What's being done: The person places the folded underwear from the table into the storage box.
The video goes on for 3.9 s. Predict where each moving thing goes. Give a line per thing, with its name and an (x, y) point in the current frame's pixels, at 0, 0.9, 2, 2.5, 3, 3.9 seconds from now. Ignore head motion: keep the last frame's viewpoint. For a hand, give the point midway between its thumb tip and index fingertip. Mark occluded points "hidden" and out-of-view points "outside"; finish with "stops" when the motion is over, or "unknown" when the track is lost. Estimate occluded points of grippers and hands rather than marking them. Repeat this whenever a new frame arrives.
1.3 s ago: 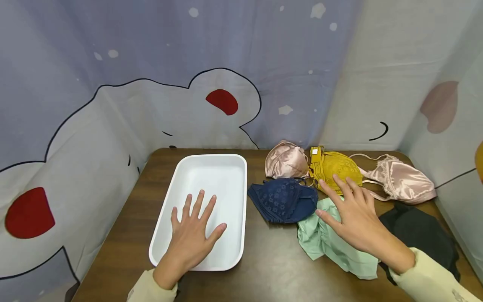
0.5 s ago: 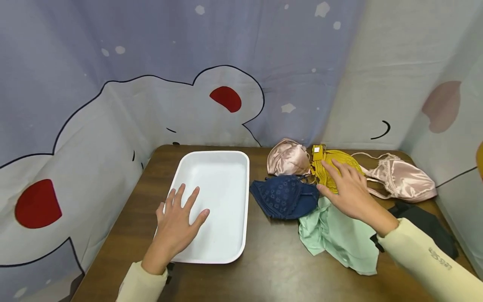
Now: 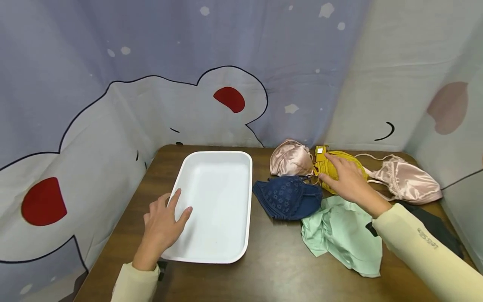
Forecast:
small pink satin bra: (291, 159) (291, 159) (288, 160) (287, 160) (285, 157) (269, 128)
left hand: (184, 198) (163, 209) (166, 211) stops
right hand: (318, 163) (306, 156) (298, 156) (295, 158) (291, 153) (277, 128)

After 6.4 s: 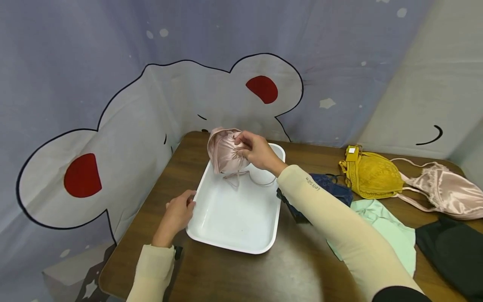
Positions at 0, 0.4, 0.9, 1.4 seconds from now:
small pink satin bra: (227, 152) (236, 162) (235, 168) (236, 169)
right hand: (235, 149) (242, 157) (243, 163) (245, 162)

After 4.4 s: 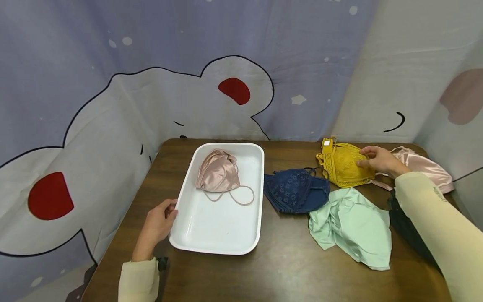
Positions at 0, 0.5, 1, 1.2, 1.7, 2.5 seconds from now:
mustard yellow bra: (346, 164) (345, 165) (345, 165) (344, 165) (345, 154) (345, 133)
right hand: (353, 157) (349, 159) (348, 161) (347, 160) (345, 144) (344, 127)

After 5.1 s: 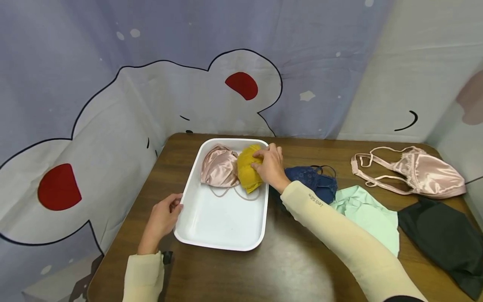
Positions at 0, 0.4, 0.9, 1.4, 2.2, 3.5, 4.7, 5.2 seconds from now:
right hand: (249, 160) (249, 163) (253, 163) (264, 159) (301, 152) (372, 155) (432, 169) (440, 177)

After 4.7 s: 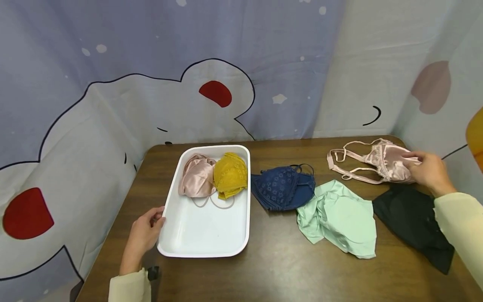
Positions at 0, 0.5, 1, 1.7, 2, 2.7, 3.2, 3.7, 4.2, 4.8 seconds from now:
pink satin bra with lace trim: (397, 161) (397, 162) (394, 164) (390, 163) (388, 155) (378, 136) (359, 129) (337, 124) (296, 124) (224, 138)
right hand: (397, 158) (405, 165) (401, 171) (399, 170) (397, 159) (391, 137) (376, 129) (356, 122) (319, 118) (256, 128)

